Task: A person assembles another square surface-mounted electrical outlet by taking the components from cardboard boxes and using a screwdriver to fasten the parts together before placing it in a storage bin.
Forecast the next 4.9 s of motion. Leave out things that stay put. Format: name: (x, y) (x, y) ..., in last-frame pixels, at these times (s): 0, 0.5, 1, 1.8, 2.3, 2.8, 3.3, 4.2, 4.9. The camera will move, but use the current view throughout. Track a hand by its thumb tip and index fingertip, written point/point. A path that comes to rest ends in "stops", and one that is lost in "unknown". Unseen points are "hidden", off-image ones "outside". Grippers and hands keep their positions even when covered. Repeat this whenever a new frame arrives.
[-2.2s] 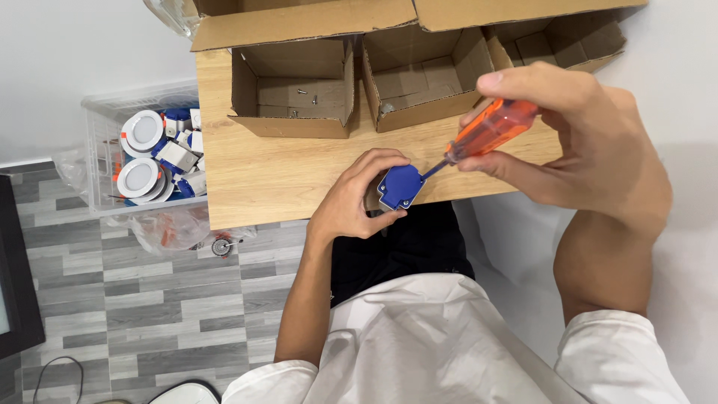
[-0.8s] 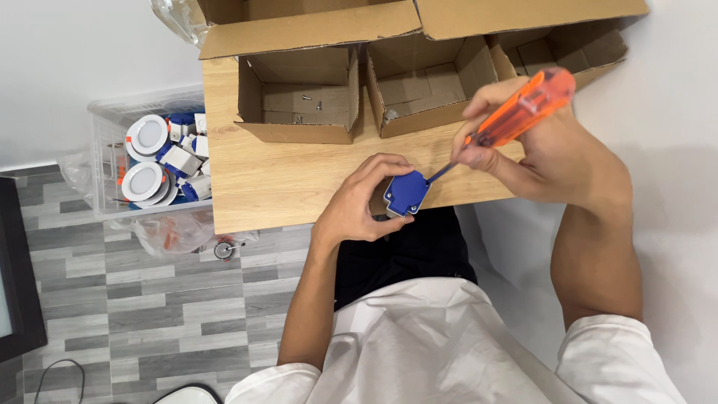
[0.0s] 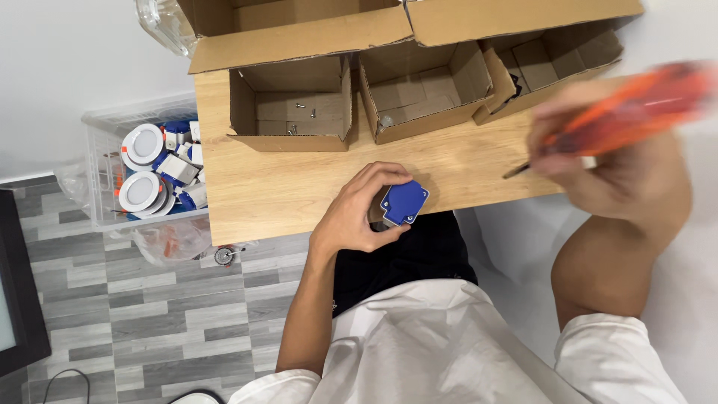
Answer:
orange-handled screwdriver: (578, 137) (483, 161) stops
assembled blue and white outlet: (403, 203) (402, 202) (403, 207) (427, 242) (404, 246) (413, 244) (408, 241) (410, 251) (406, 247)
left hand: (411, 233)/(412, 186) (414, 238)/(415, 178) (426, 228)/(406, 185) (424, 277)/(420, 243) (413, 271)/(401, 222) (421, 282)/(416, 243) (415, 279)/(395, 218) (412, 282)/(398, 225) (410, 291)/(392, 213)
right hand: (538, 166)/(553, 130) (457, 181)/(449, 160) (451, 180)/(447, 159) (451, 257)/(438, 211) (435, 290)/(431, 210) (445, 255)/(430, 214) (428, 276)/(427, 210) (422, 288)/(424, 233) (424, 275)/(423, 232)

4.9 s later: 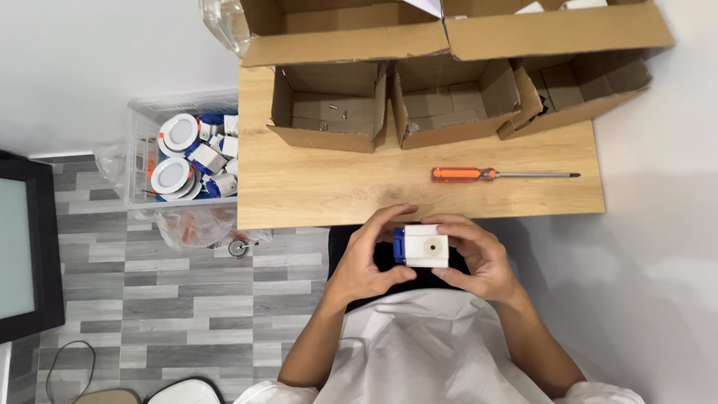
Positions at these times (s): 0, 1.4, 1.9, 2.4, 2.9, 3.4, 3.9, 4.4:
assembled blue and white outlet: (421, 246) (221, 238) (200, 197) hidden hidden hidden hidden hidden
left hand: (421, 285)/(410, 211) (190, 241)/(213, 218) (164, 207)/(187, 192) (4, 130)/(35, 91) outside (353, 39)/(337, 50) (379, 49)/(370, 50) (377, 3)/outside
right hand: (435, 275)/(438, 233) (415, 286)/(405, 273) (429, 284)/(421, 267) (476, 261)/(470, 262) (500, 188)/(506, 179) (488, 183)/(498, 172) (490, 184)/(501, 173) (493, 186)/(504, 173)

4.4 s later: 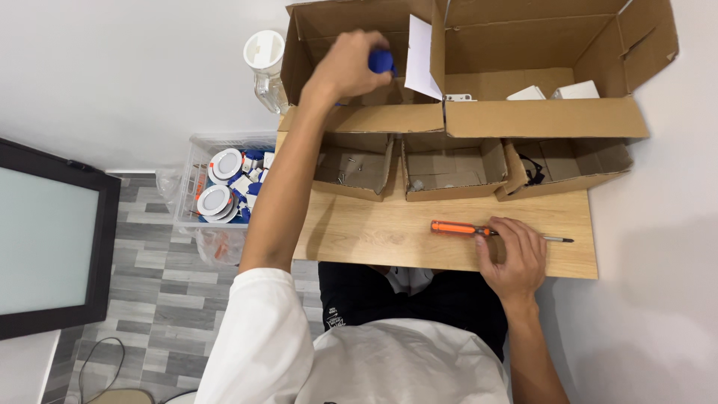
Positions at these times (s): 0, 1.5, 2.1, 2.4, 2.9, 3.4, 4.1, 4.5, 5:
blue socket cover with black back: (381, 61) (412, 245) (415, 250) (414, 252) (409, 243) (416, 243) (417, 234) stops
black rubber gasket: (532, 171) hidden hidden hidden (496, 261) (461, 259) (426, 251) (423, 242) (421, 241)
left hand: (389, 83)/(388, 54) (428, 261)/(408, 252) (436, 275)/(416, 247) (433, 275)/(416, 248) (411, 268)/(399, 242) (428, 266)/(414, 237) (413, 259)/(416, 261) (414, 253)/(416, 249) (414, 255)/(416, 251)
right hand: (482, 238)/(493, 228) (568, 169)/(568, 153) (554, 159)/(565, 157) unknown

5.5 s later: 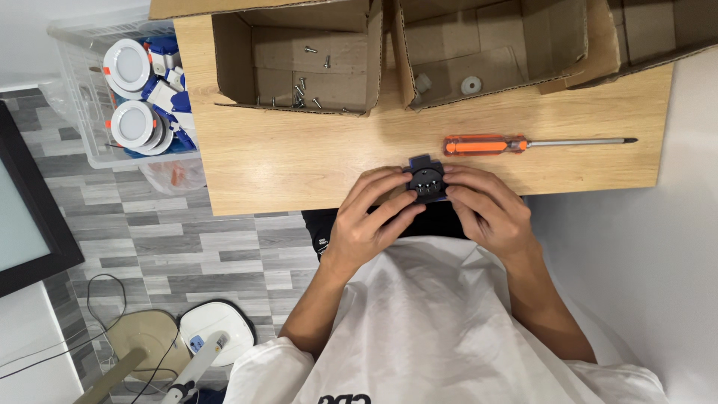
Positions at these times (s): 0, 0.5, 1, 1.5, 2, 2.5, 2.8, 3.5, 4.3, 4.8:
blue socket cover with black back: (426, 180) (425, 180) (423, 180) (422, 180) (421, 184) (422, 192) (425, 198) (425, 208) (431, 214) (413, 193)
black rubber gasket: (426, 178) (425, 179) (423, 179) (422, 179) (421, 184) (422, 193) (425, 200) (424, 209) (433, 213) (414, 192)
left hand: (425, 206)/(423, 198) (420, 204)/(418, 202) (412, 202)/(417, 204) (411, 205)/(416, 206) (425, 209)/(411, 193) (426, 209)/(413, 193) (433, 225)/(412, 187) (410, 206)/(410, 195) (438, 255)/(424, 190) (425, 223)/(399, 181)
right hand: (447, 189)/(444, 191) (446, 198)/(441, 200) (444, 198)/(436, 201) (454, 198)/(436, 199) (452, 178)/(445, 173) (444, 186)/(442, 184) (446, 193)/(449, 191) (444, 202)/(447, 198) (456, 203)/(459, 191) unknown

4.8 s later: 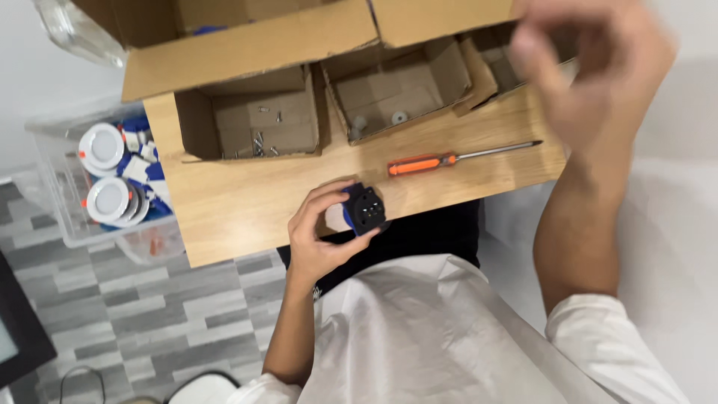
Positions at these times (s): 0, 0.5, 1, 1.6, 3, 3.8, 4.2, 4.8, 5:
blue socket cover with black back: (362, 209) (355, 210) (357, 212) (331, 211) (337, 224) (361, 207) stops
black rubber gasket: (365, 209) (357, 207) (359, 207) (334, 208) hidden hidden hidden hidden hidden
white square outlet base: hidden outside outside (448, 66) (363, 204) stops
left hand: (380, 235)/(349, 202) (374, 232)/(344, 201) (375, 231)/(347, 201) (348, 233)/(321, 195) (372, 249)/(335, 209) (394, 213)/(361, 195) (393, 215)/(363, 196) (396, 219)/(365, 194) (399, 228)/(366, 192)

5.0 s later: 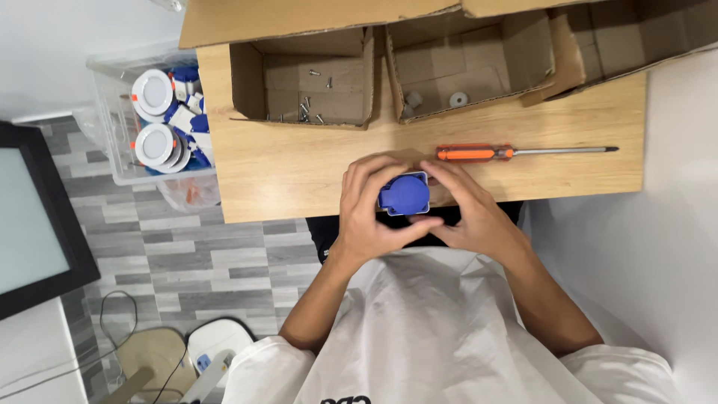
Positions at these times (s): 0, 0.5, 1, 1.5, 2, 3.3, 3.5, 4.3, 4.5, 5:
blue socket cover with black back: (406, 194) (410, 209) (410, 209) (410, 209) (410, 209) (375, 198) (385, 200) (396, 202) (400, 206) (408, 225)
white square outlet base: (407, 193) (411, 206) (411, 206) (411, 206) (411, 206) (374, 194) (385, 196) (396, 199) (400, 197) (411, 200)
small open cardboard box: (470, 66) (466, 71) (473, 85) (474, 82) (461, 68) (470, 68) stops
small white round grommet: (458, 100) (458, 100) (458, 100) (455, 98) (485, 106) (452, 198) (446, 201) (428, 204) (431, 205) (439, 212)
left hand: (439, 219)/(410, 175) (429, 120)/(435, 116) (430, 153)/(441, 154) (432, 158)/(443, 160) (426, 127)/(435, 127) (390, 227)/(388, 183) (410, 224)/(389, 184) (421, 223)/(401, 190) (427, 226)/(403, 195) (426, 239)/(416, 224)
right hand: (423, 218)/(425, 169) (481, 135)/(478, 96) (460, 89)/(440, 97) (460, 114)/(452, 112) (487, 117)/(476, 115) (454, 214)/(454, 201) (445, 216)/(447, 199) (432, 216)/(431, 203) (432, 216)/(433, 205) (442, 224)/(443, 208)

